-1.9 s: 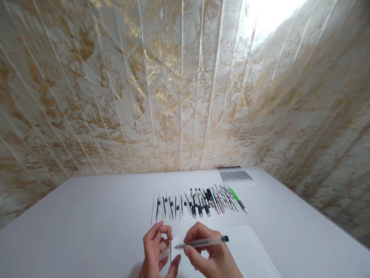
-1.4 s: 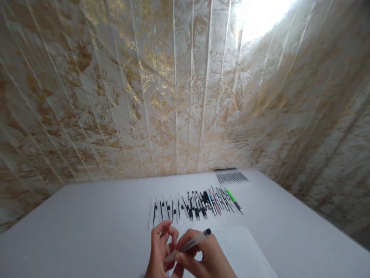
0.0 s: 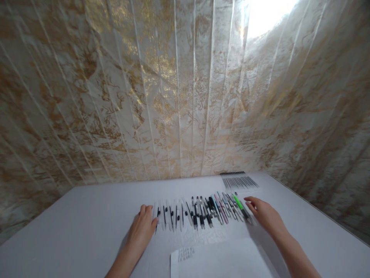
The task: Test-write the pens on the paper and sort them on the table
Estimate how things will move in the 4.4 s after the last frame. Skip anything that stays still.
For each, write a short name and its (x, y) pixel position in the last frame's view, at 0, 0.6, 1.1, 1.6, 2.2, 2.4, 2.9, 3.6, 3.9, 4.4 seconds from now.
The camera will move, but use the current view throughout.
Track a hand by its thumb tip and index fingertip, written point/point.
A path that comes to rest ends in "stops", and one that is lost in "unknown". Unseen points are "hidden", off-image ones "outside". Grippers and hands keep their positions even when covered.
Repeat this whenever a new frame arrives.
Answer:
clear gel pen with black end: (153, 212) (155, 213) (155, 210) (147, 210) (173, 210) (174, 212) (169, 212) (156, 202) (173, 208) (179, 218)
small black pen end cap: (159, 212) (159, 212) (159, 212) (159, 212) (159, 212) (159, 212) (159, 212) (167, 199) (183, 209) (186, 210)
thin black ink refill: hidden hidden hidden hidden (195, 201) (198, 194) hidden hidden hidden hidden
left hand: (152, 217)/(153, 212) (153, 216)/(156, 213) (153, 212)/(153, 211) (147, 211)/(149, 215) (180, 217)/(179, 218) (179, 219)/(176, 224) (171, 213)/(172, 215) (167, 202)/(166, 204) (186, 211)/(183, 215) (189, 229)/(188, 230)
right hand: (247, 202)/(243, 201) (219, 196)/(214, 195) (193, 214)/(187, 216) (189, 217)/(182, 216) (205, 187)/(206, 192) (215, 182)/(213, 187) (189, 203)/(187, 196) (192, 208)/(185, 204) (186, 211)/(182, 212) (190, 213)/(183, 215)

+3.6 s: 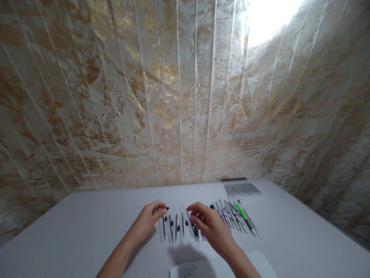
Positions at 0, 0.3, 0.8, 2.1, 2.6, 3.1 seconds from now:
clear gel pen with black end: (155, 212) (173, 220) (180, 231) stops
small black pen end cap: (167, 208) (186, 224) (190, 226) hidden hidden hidden
left hand: (166, 210)/(166, 213) (187, 222)/(184, 226) (190, 243)/(189, 244) (182, 234)/(184, 236) (182, 235)/(184, 235) (181, 234)/(184, 233)
right hand: (193, 218)/(186, 213) (187, 222)/(183, 224) (191, 224)/(184, 226) (186, 221)/(191, 236) stops

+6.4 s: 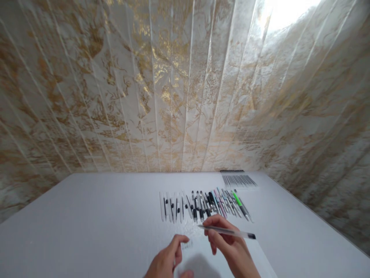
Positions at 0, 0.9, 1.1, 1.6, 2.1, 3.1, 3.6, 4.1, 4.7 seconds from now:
clear gel pen with black end: (227, 232) (203, 235) (247, 205) (263, 202) (260, 203) stops
clear pen barrel: (161, 207) (161, 207) (161, 207) (161, 207) (166, 201) (163, 197) (155, 192) (169, 198) (201, 212)
small black pen end cap: (251, 236) (206, 225) (239, 184) (243, 188) (238, 190) stops
small black pen end cap: (166, 201) (166, 201) (166, 201) (166, 201) (166, 201) (164, 201) (161, 207) hidden hidden
right hand: (208, 228)/(205, 229) (185, 240)/(183, 242) (207, 207)/(205, 208) (249, 203)/(246, 202) (240, 203)/(240, 200) (237, 194)/(234, 188) (229, 193)/(224, 186) (208, 211)/(198, 203) (205, 192)/(207, 201)

